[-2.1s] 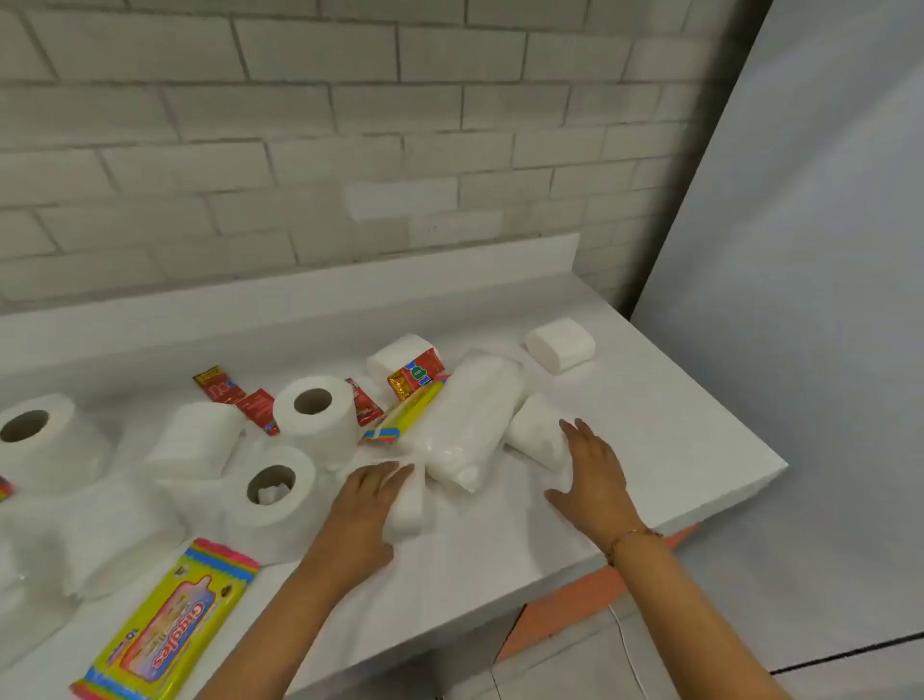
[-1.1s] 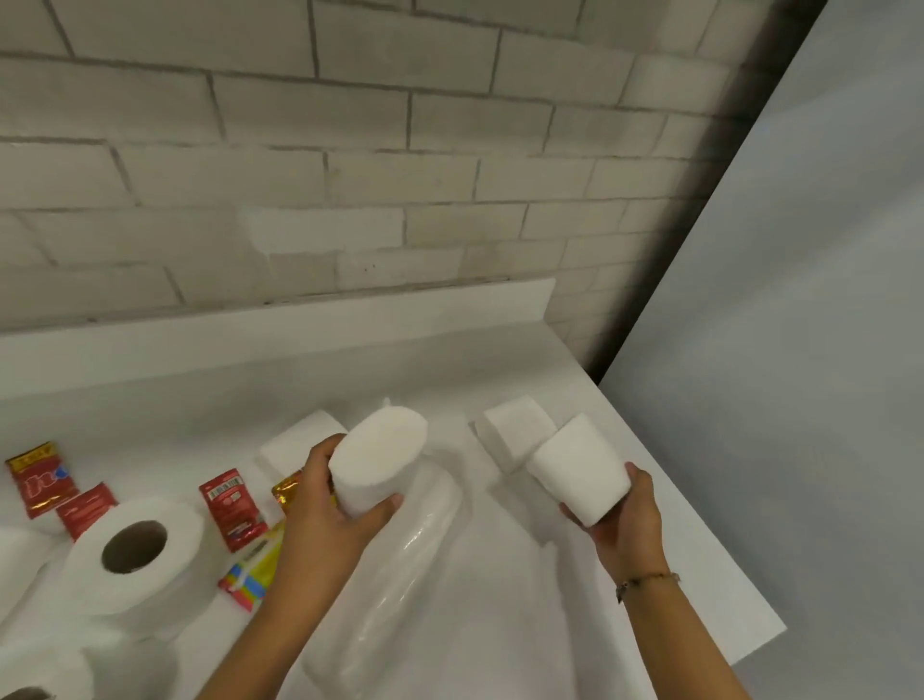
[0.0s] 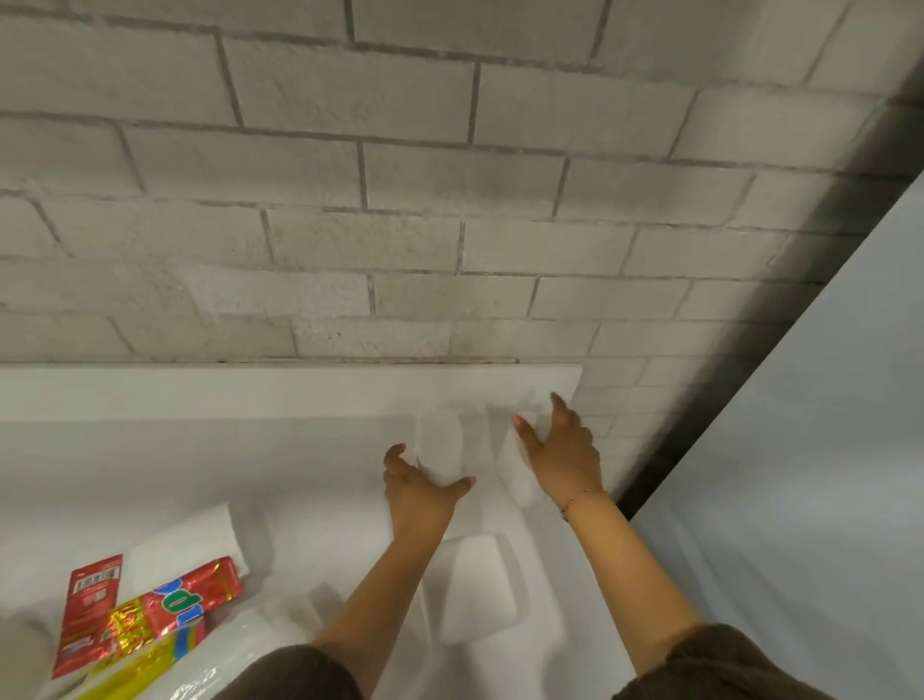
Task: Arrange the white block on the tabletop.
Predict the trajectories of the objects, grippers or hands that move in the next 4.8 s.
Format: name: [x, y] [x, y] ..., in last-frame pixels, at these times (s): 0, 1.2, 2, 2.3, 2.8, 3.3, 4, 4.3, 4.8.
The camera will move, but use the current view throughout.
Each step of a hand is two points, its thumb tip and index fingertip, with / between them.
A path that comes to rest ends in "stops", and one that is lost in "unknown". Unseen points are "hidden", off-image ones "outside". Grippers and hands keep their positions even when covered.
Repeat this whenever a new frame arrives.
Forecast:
white tissue block: [446, 443] [433, 461] stops
white tissue block: [523, 462] [545, 454] stops
white tissue block: [476, 586] [334, 474] stops
white tissue block: [183, 548] [183, 548] [176, 555] [191, 551] [282, 483] [464, 397] [451, 406] stops
toilet paper roll: outside outside outside outside outside [130, 525] [211, 456] [214, 451] [199, 458]
left hand: [476, 477]/[404, 444] outside outside outside outside [140, 548]/[110, 473] [227, 471]/[205, 420] [232, 469]/[208, 416] [60, 609]/[75, 580]
right hand: [518, 417]/[553, 394] [312, 477]/[342, 445] [99, 604]/[205, 512] [139, 617]/[204, 521] [264, 498]/[270, 480] [420, 404]/[480, 401] [389, 428]/[479, 414] [388, 471]/[476, 451] [265, 628]/[330, 579]

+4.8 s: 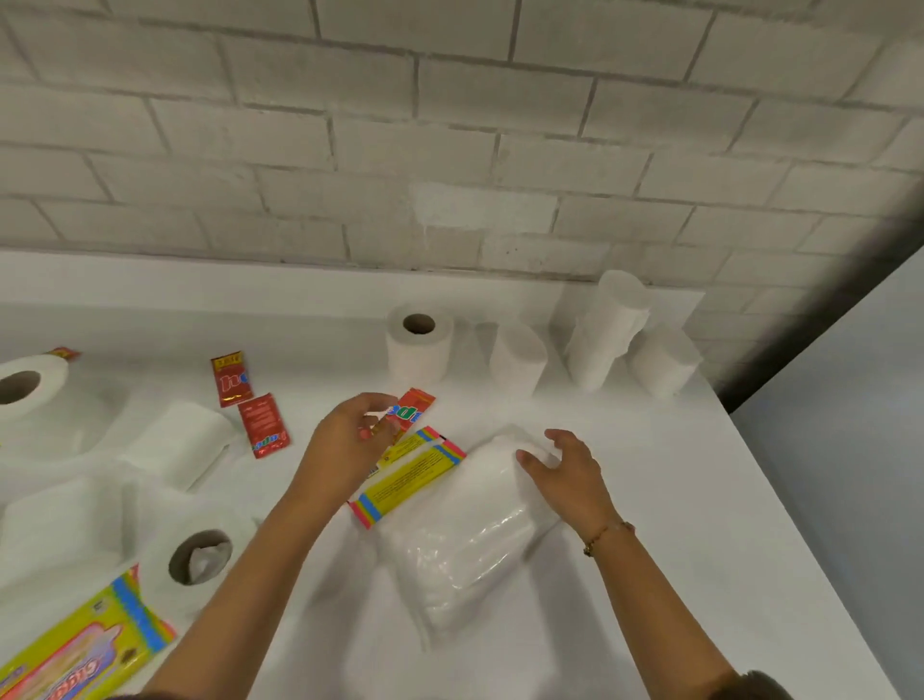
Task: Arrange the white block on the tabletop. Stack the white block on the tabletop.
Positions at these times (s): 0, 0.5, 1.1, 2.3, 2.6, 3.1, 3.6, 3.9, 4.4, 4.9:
plastic-wrapped white napkin pack: [465, 531] [471, 530] [407, 424] [273, 332] [249, 360] [203, 365] stops
plastic-wrapped white napkin pack: outside outside outside outside outside outside outside [165, 280] [239, 330] [214, 316]
left hand: [395, 421]/[401, 404] [338, 480]/[350, 458] [176, 486]/[186, 462] outside outside outside outside [168, 309]/[164, 235] [284, 384]/[273, 309] [156, 424]/[172, 392]
right hand: [518, 449]/[544, 428] [509, 485]/[547, 475] [469, 433]/[458, 424] [293, 314]/[351, 317] [285, 343]/[337, 354] [287, 363]/[338, 351] [277, 431]/[302, 410] [320, 461]/[341, 442] [361, 494]/[388, 471] [354, 535]/[375, 473]

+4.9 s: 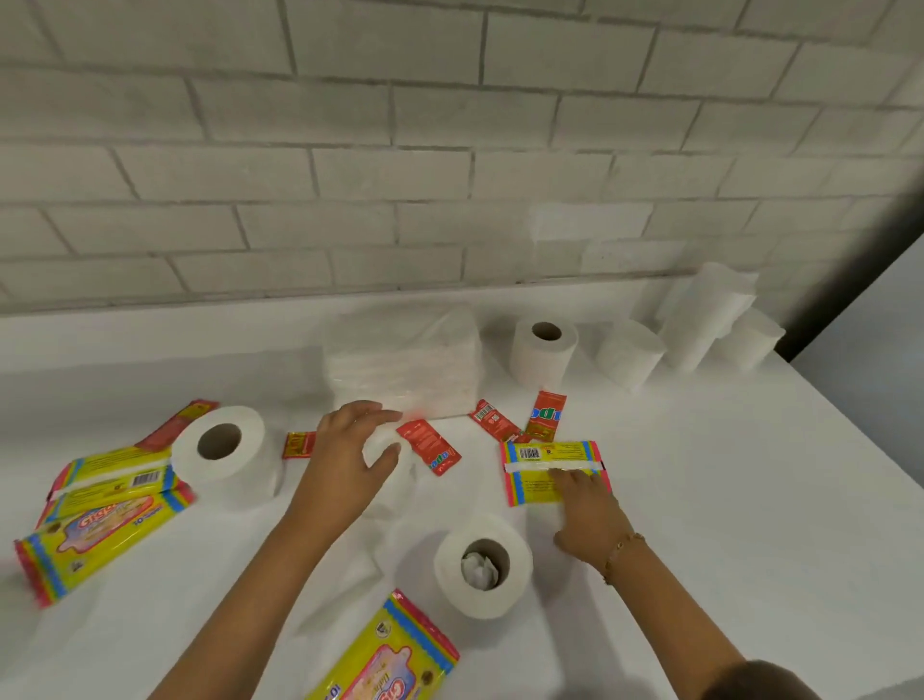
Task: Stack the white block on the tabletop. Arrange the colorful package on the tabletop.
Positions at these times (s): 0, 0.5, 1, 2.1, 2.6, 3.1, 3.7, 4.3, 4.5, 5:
yellow wipes package: [554, 472] [527, 474] [488, 450] [470, 415] [426, 407] [360, 400] [217, 364] [213, 388] [186, 392] [186, 392]
yellow wipes package: [387, 660] [387, 660] [388, 697] [224, 376] [262, 380] [249, 396] [249, 396] hidden hidden hidden
left hand: [395, 448]/[399, 417] [334, 501]/[339, 474] [408, 681]/[402, 592] [181, 396]/[171, 341] [226, 395]/[234, 383] [149, 390]/[156, 376] [1, 428]/[29, 409] outside/[9, 427] outside/[7, 445] outside
right hand: [556, 525]/[552, 468] [549, 478]/[541, 475] [520, 441]/[510, 439] [485, 426]/[493, 410] [439, 413]/[441, 399] [385, 414]/[368, 386] [228, 346]/[208, 320] [187, 361]/[188, 342] [92, 439]/[90, 414] [96, 554]/[84, 520]

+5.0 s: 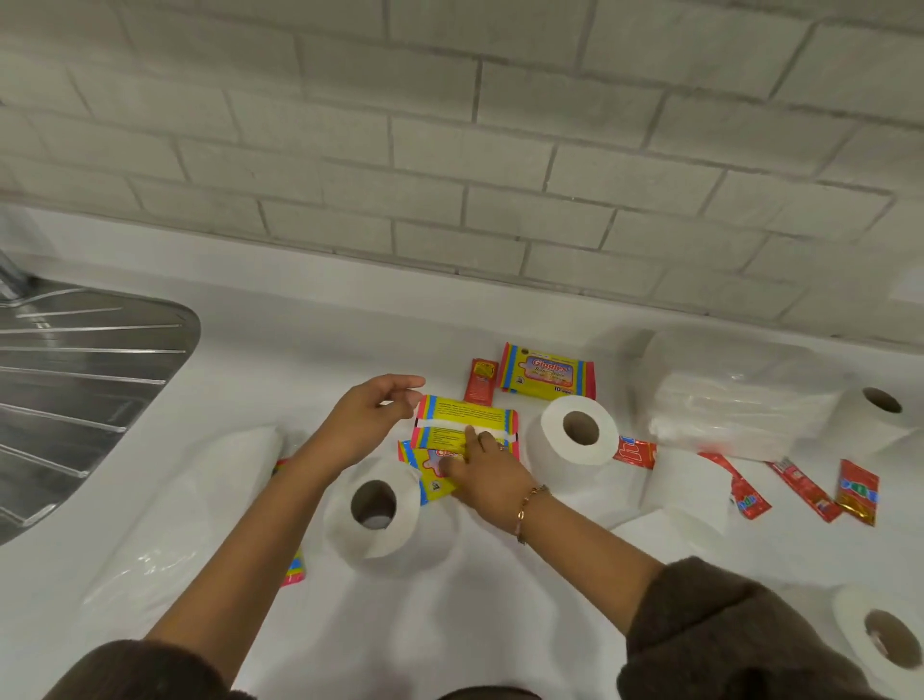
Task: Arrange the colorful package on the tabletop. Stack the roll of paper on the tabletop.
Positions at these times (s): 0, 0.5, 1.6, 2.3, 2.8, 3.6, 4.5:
toilet paper roll: [375, 514] [375, 514] [375, 514] [375, 514] [406, 497] [636, 513] outside
pair of yellow wipes packages: [461, 440] [467, 408] [535, 365] [551, 373] stops
yellow wipes package: [293, 569] [293, 569] [293, 569] [293, 569] [266, 506] [430, 508] [771, 505]
left hand: [412, 397]/[427, 381] [373, 397]/[389, 377] [402, 361]/[417, 345] [280, 502]/[294, 480] [314, 542]/[268, 494] [483, 523]/[455, 456] [828, 524]/[824, 452]
right hand: [457, 488]/[441, 455] [486, 410]/[490, 398] [540, 384]/[535, 354] [396, 480]/[416, 448] [435, 468]/[443, 446] [683, 492]/[676, 485] outside

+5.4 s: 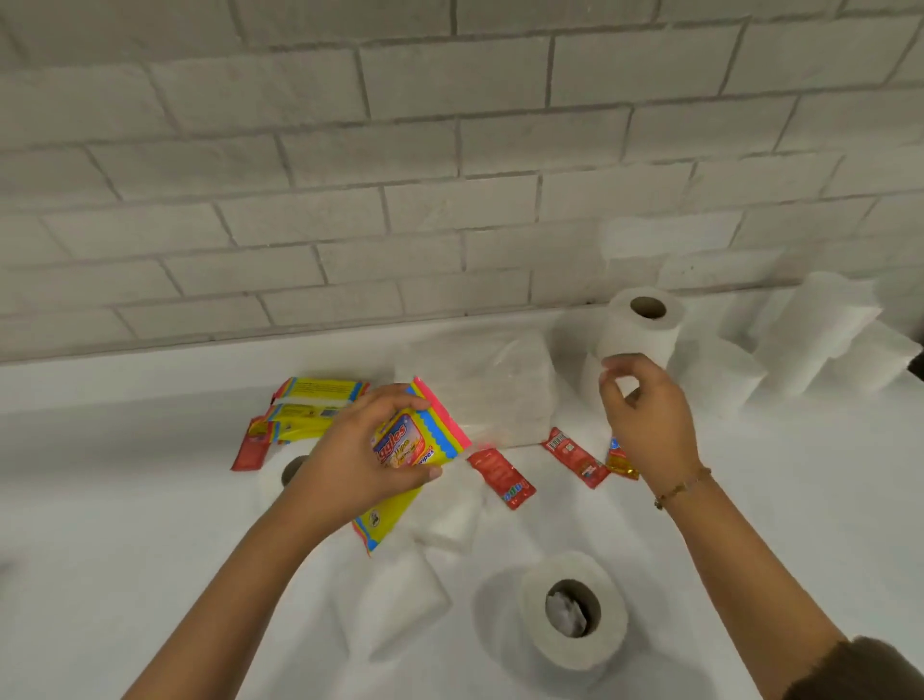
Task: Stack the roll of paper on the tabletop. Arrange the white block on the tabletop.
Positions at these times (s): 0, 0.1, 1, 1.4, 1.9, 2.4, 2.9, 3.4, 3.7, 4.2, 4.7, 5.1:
toilet paper roll: [566, 613] [566, 613] [566, 613] [566, 613] [557, 588] [568, 570] [781, 401] [834, 337] [788, 208] [664, 199] [676, 197] [676, 197]
toilet paper roll: [292, 475] [292, 475] [292, 475] [292, 475] [304, 479] [334, 460] [591, 329] [654, 278] [651, 278] stops
yellow wipes package: [404, 459] [353, 455] [328, 391] [323, 398] stops
left hand: [437, 477]/[431, 411] [380, 477]/[378, 406] [325, 414]/[346, 376] [321, 402]/[327, 368] [334, 524]/[321, 444] [341, 493]/[327, 418] [610, 343]/[589, 263] [688, 277]/[656, 226] [678, 287]/[615, 204] [667, 295]/[570, 224] [568, 341]/[566, 306] [424, 485]/[431, 458]
right hand: [605, 376]/[603, 366] [552, 407]/[544, 403] [363, 533]/[344, 533] [388, 528]/[386, 525] [478, 582]/[523, 544] [537, 569]/[576, 511] [754, 402]/[785, 337] [830, 325]/[849, 260] [782, 199]/[810, 129] [640, 204]/[654, 137] [656, 230]/[653, 182] [514, 425]/[505, 401]

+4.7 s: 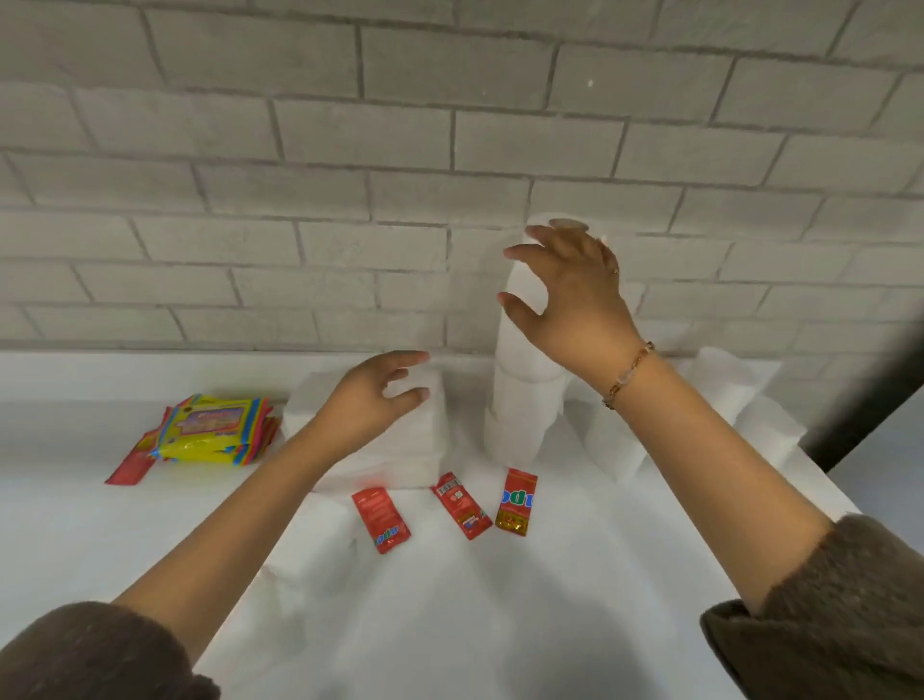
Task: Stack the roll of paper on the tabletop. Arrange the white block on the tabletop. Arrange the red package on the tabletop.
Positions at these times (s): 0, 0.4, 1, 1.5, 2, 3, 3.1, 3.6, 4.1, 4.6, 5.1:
white tissue block: [315, 538] [315, 538] [313, 542] [452, 527] [702, 535] [781, 388] [778, 387] [786, 396] [786, 396] hidden hidden
white tissue block: [253, 621] [253, 621] [245, 633] [295, 583] [549, 517] [629, 386] [629, 385] [634, 391] [634, 391] hidden hidden
left hand: [429, 391]/[432, 357] [255, 524]/[266, 497] [203, 645]/[198, 591] [269, 591]/[257, 524] [550, 519]/[536, 465] [655, 403]/[607, 353] [654, 401]/[608, 350] [621, 443]/[621, 413] [400, 595]/[417, 579] [84, 641]/[101, 616] [51, 610]/[72, 587]
right hand: [501, 294]/[506, 251] [360, 470]/[359, 444] [276, 559]/[340, 508] [416, 537]/[456, 513] [694, 538]/[748, 521] [778, 395]/[801, 370] [775, 400]/[804, 371] [748, 454]/[754, 433] [491, 560]/[486, 553] [232, 582]/[221, 579] [223, 553]/[246, 510]

